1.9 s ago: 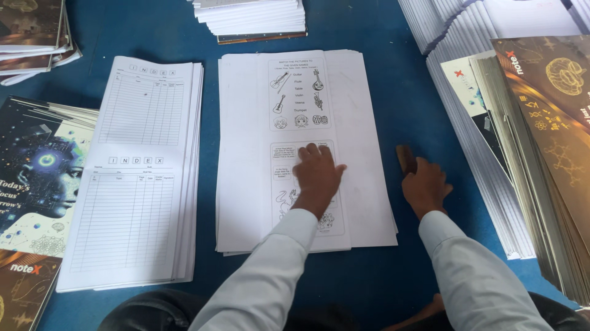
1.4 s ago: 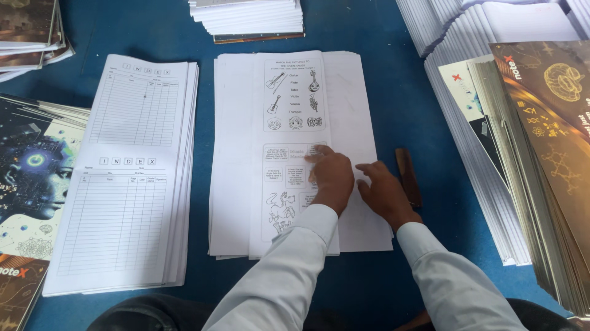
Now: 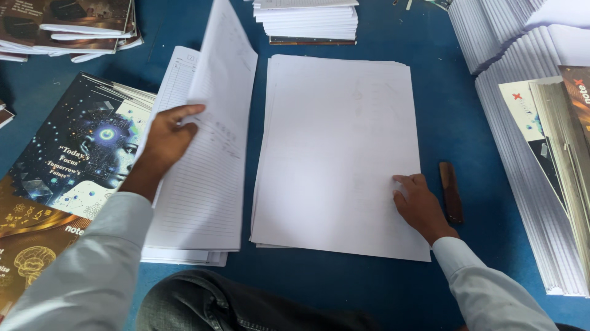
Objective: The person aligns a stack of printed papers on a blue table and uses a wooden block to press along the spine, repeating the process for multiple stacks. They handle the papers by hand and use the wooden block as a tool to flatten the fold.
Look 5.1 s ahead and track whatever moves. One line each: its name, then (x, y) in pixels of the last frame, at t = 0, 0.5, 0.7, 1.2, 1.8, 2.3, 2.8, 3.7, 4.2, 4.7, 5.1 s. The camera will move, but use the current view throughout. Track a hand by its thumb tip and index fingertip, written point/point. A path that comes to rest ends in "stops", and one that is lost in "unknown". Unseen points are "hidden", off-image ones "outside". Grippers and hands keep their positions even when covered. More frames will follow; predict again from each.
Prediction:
folded printed paper set with index page: (208, 143) (186, 146) (188, 146) (181, 146) stops
white paper set with instrument drawings: (340, 153) (340, 153) (340, 153) (340, 153) (340, 153) (341, 154) (344, 153) (348, 156) (367, 162) (354, 163) (341, 159)
left hand: (193, 130)/(200, 112) (146, 149)/(153, 131) (145, 156)/(149, 138) (239, 156)/(241, 155) (268, 176)/(263, 171) (270, 176)/(262, 172) (270, 167)/(263, 173) (270, 172)/(269, 174) (287, 177)/(286, 180) (296, 182)/(295, 187) (294, 182)/(290, 180)
right hand: (396, 192)/(397, 178) (397, 192)/(397, 178) (396, 192)/(397, 178) (401, 188)/(411, 174) (412, 189)/(427, 188) (407, 182)/(415, 185) (422, 181)/(422, 179) (428, 176)/(426, 182) (445, 171)/(447, 178) (379, 170)/(384, 177) (338, 180)/(341, 186)

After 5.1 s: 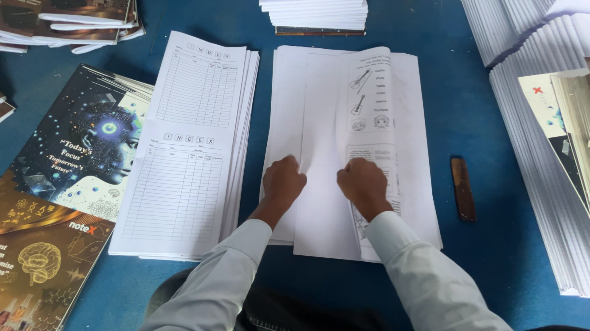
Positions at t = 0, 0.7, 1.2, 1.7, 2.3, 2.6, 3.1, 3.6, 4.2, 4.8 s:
flat brown wooden block: (463, 188) (463, 188) (463, 188) (463, 188) (463, 188) (463, 188) (463, 188) (463, 186) (464, 183) (372, 154)
left hand: (300, 175)/(296, 173) (311, 167)/(307, 172) (309, 164)/(304, 165) (306, 165)/(299, 164) (298, 166)/(298, 162) (298, 165)/(299, 162) (301, 164)/(304, 149) (320, 167)/(317, 154) (322, 161)/(327, 148) (322, 175)/(328, 143)
right hand: (345, 173)/(348, 179) (322, 171)/(324, 176) (363, 157)/(380, 138) (364, 160)/(378, 139) (357, 162)/(371, 140) (357, 163)/(371, 141) (360, 161)/(373, 142) (446, 174)/(457, 162) (457, 183)/(472, 166) (375, 156)/(361, 143)

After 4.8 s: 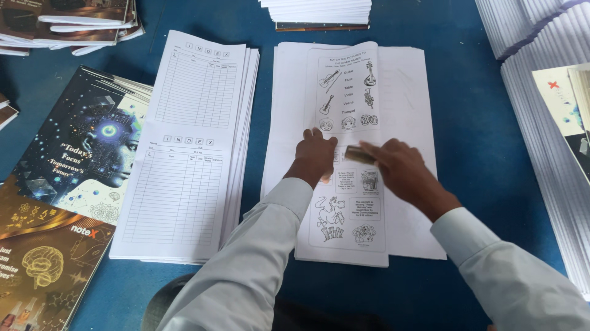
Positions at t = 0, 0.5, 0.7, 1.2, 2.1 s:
flat brown wooden block: (373, 159) (375, 163) (380, 143) (380, 91) (374, 48)
left hand: (323, 177)/(330, 145) (323, 183)/(330, 146) (323, 180)/(330, 148) (326, 173)/(333, 144) (328, 164)/(332, 143)
right hand: (378, 159)/(363, 146) (379, 169)/(368, 153) (384, 150)/(374, 132) (383, 100)/(377, 84) (379, 60)/(379, 43)

